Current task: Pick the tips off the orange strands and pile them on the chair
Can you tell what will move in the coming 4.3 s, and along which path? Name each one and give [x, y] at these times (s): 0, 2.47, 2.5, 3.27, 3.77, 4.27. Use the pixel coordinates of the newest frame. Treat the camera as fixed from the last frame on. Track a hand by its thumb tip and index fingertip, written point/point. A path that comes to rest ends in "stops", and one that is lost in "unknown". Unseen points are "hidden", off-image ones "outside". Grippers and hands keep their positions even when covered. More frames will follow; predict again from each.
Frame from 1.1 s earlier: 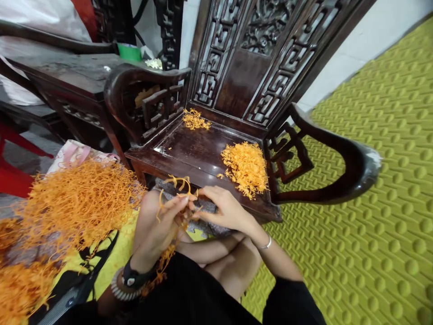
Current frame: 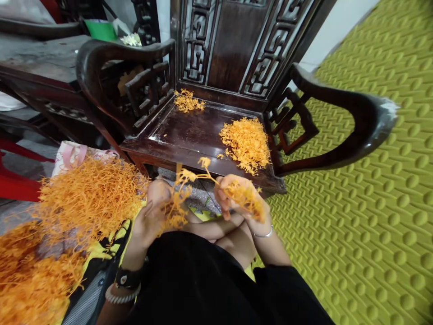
orange branching sprig: [196, 185] [317, 257] [310, 251] [307, 237] [306, 229] [294, 252]
left hand: [155, 199]/[169, 202] [248, 157]/[246, 140] [251, 158]/[249, 141] unknown
right hand: [263, 208]/[223, 189] [432, 272]/[362, 275] [424, 264]/[357, 270] unknown

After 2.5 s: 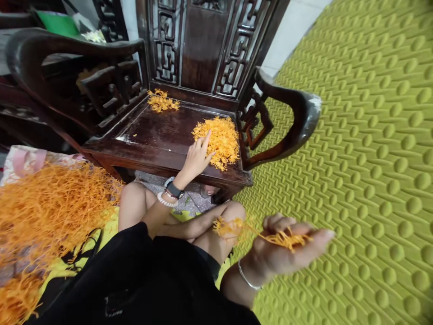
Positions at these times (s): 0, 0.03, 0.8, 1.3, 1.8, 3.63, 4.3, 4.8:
orange branching sprig: [260, 235] [255, 231] [255, 218] [255, 211] [245, 234] [102, 287] outside [138, 299]

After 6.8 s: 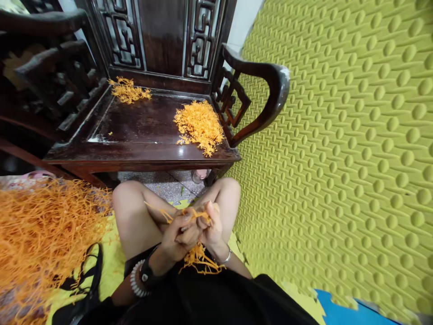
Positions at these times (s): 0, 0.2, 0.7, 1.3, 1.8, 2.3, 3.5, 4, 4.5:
orange branching sprig: [191, 233] [196, 225] [95, 198] [117, 203] [189, 201] [183, 202] [177, 211] [178, 231] [136, 223]
left hand: [190, 213]/[179, 230] [193, 203]/[182, 222] [102, 180]/[99, 175] [78, 185]/[102, 182] [169, 186]/[172, 191] [177, 194]/[179, 189] [181, 199]/[178, 204] [194, 218]/[194, 225] [136, 207]/[144, 206]
right hand: [210, 200]/[208, 223] [215, 189]/[213, 213] [222, 133]/[220, 134] [169, 187]/[166, 161] [199, 194]/[197, 197] [187, 206]/[189, 193] [175, 202]/[183, 212] [195, 196]/[215, 208] [245, 127]/[245, 147]

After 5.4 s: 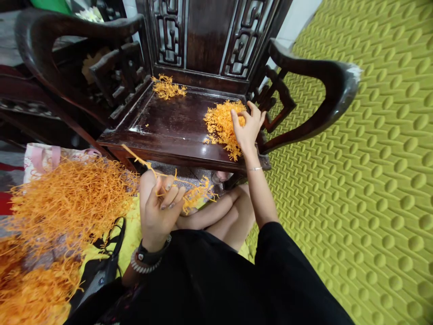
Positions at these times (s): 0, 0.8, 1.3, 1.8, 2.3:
orange branching sprig: [175, 183] [197, 193] [149, 193] [178, 182] [183, 180]
left hand: [164, 177]/[163, 190] [195, 198]/[185, 211] [127, 195]/[121, 198] [152, 185]/[143, 189] [149, 181]/[147, 192]
right hand: [235, 109]/[234, 119] [211, 197]/[225, 214] [316, 185]/[295, 201] [231, 123]/[238, 117] [260, 142]/[244, 150]

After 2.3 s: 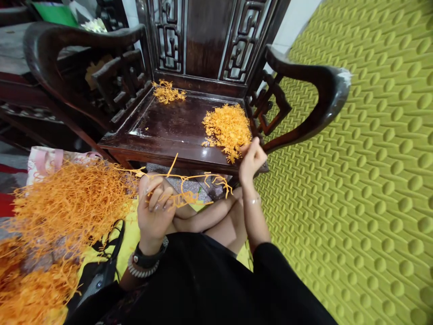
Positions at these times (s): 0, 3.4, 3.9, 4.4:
orange sprig with flower tips: [168, 93] [168, 146] [187, 165] [191, 194]
left hand: [146, 184]/[144, 195] [71, 175]/[62, 174] unknown
right hand: [254, 146]/[241, 154] [181, 120]/[172, 122] [203, 136]/[190, 142] [197, 176]/[189, 175]

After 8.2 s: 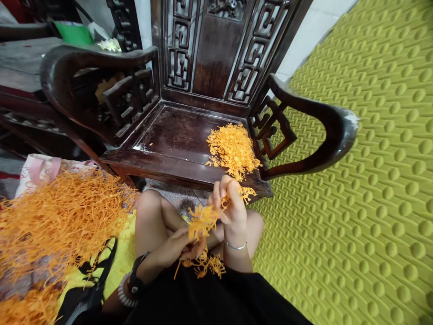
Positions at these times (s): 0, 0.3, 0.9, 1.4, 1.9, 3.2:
orange sprig with flower tips: [206, 227] [213, 229] [220, 251] [168, 218] [177, 214] hidden
left hand: [201, 227]/[194, 249] [203, 226]/[195, 252] [203, 252]/[186, 276] [170, 221]/[156, 245] [182, 217]/[171, 244] unknown
right hand: [230, 178]/[220, 194] [272, 183]/[246, 208] [346, 233]/[275, 233] [285, 127]/[271, 147] [239, 128]/[251, 140] [191, 201]/[189, 202]

